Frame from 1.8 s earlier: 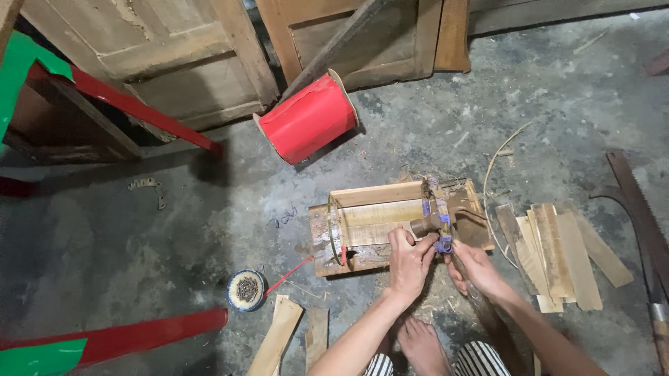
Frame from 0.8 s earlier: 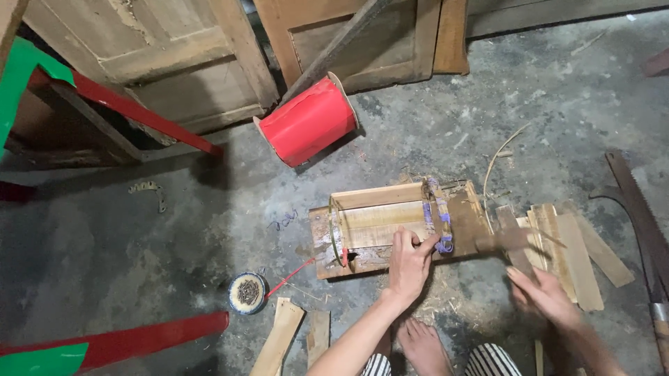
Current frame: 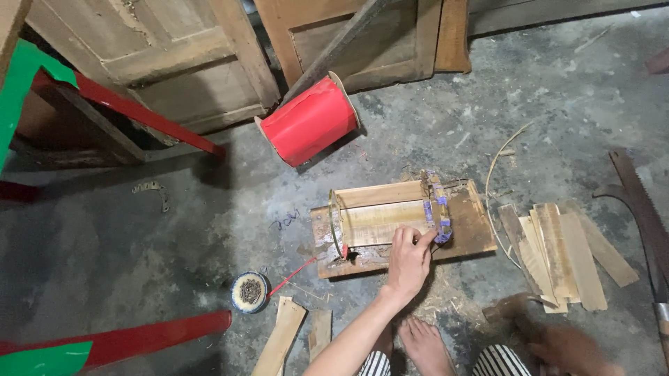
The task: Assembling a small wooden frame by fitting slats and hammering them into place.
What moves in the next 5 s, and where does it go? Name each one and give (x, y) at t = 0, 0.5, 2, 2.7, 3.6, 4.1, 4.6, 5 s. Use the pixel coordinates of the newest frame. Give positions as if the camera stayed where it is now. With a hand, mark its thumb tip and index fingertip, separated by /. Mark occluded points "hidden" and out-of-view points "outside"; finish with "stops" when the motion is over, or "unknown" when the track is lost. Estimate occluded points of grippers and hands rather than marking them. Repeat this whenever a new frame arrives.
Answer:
claw hammer with wooden handle: (526, 329) (523, 327) (523, 327) (523, 327) (523, 327) (523, 327) (532, 330) (538, 317)
left hand: (425, 248)/(434, 231) (416, 250)/(423, 235) (340, 216)/(333, 203) (342, 222)/(327, 205) (433, 246)/(435, 243) (430, 246)/(436, 235) (440, 249)/(438, 233) (439, 249)/(439, 231)
right hand: (506, 338)/(495, 318) (460, 213)/(455, 206) (448, 197)/(440, 194) (447, 201)/(439, 197) (444, 219)/(436, 215) (501, 248)/(495, 239) (416, 346)/(404, 323) (416, 346)/(406, 323)

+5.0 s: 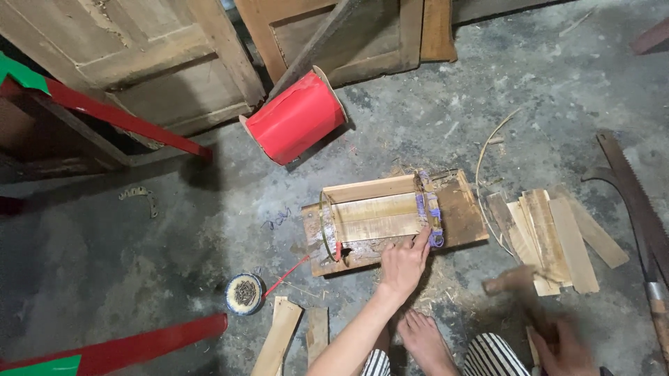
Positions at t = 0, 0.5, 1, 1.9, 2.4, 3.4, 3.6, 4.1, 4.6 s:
claw hammer with wooden handle: (531, 305) (459, 238) (454, 242) (452, 243) (455, 244) (452, 241) (454, 243) (459, 241) (520, 311)

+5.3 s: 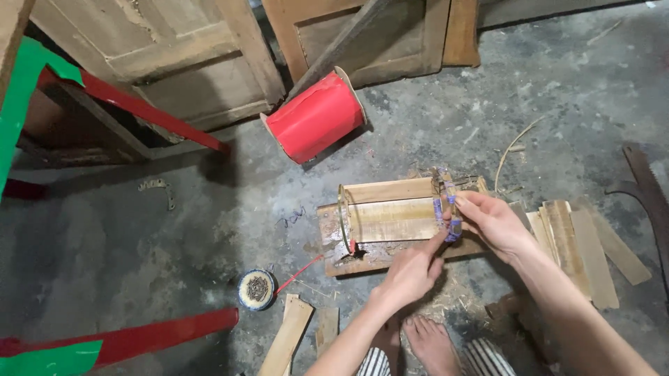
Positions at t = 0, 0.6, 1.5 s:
wooden slat frame with hoop ends: (396, 213) (397, 214) (393, 200)
left hand: (436, 269)/(448, 239) (335, 205)/(337, 197) (342, 243)/(337, 222)
right hand: (456, 201)/(448, 197) (455, 199)/(448, 199) (458, 231)/(448, 223)

